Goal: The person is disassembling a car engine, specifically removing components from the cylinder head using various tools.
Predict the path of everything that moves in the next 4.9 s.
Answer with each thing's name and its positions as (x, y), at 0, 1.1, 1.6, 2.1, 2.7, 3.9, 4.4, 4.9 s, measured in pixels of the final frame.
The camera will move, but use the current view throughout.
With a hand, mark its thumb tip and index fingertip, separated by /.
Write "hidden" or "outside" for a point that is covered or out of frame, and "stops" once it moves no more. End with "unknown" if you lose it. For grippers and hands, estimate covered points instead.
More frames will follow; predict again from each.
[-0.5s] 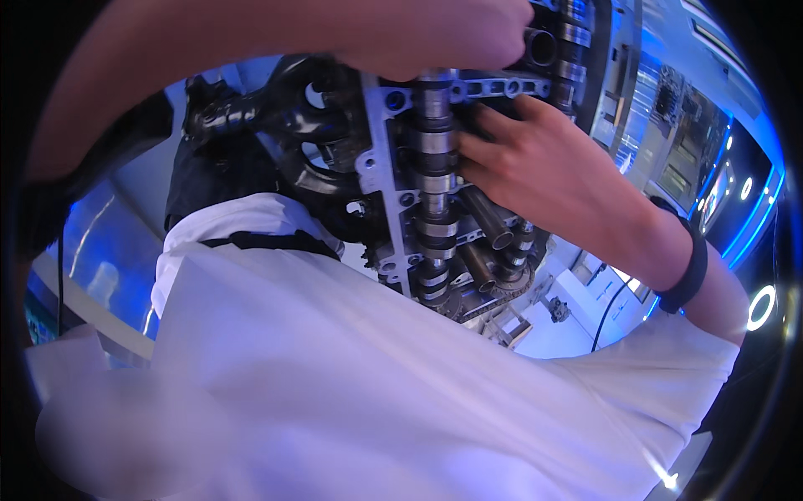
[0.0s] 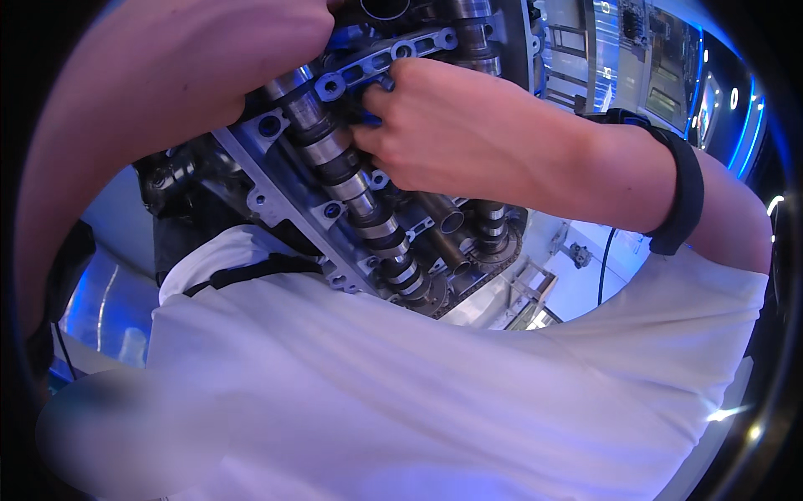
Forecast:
left hand: (254, 73)/(273, 52) (200, 93)/(296, 60) (371, 234)/(374, 175) (379, 197)/(349, 200) (379, 170)/(371, 191) (342, 170)/(340, 144) (330, 163)/(347, 138) (320, 177)/(340, 158)
right hand: (439, 142)/(445, 141) (460, 323)/(470, 299) (366, 316)/(383, 259) (390, 230)/(367, 199) (402, 176)/(382, 180) (431, 222)/(424, 237) (437, 243)/(443, 239) (427, 228)/(423, 223)

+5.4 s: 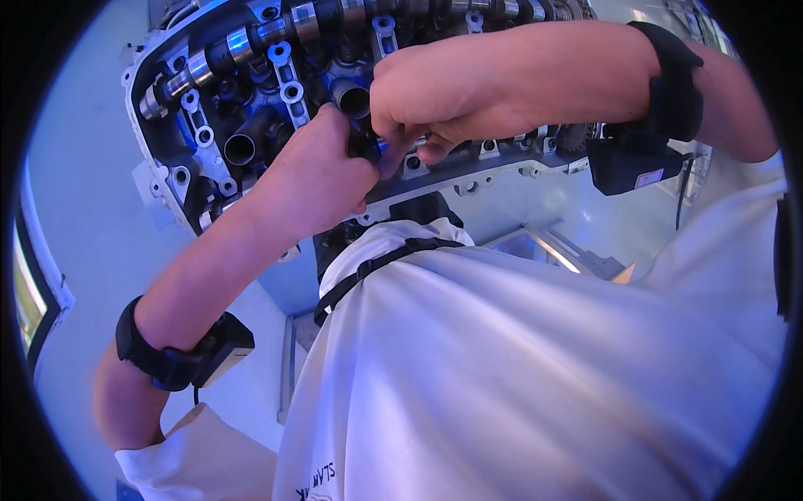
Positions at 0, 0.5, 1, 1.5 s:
left hand: (367, 171)/(378, 134) (363, 166)/(371, 139) (356, 170)/(359, 128) (446, 173)/(422, 125)
right hand: (427, 135)/(425, 142) (392, 153)/(385, 168) (529, 252)/(524, 241) (437, 349)/(434, 344)

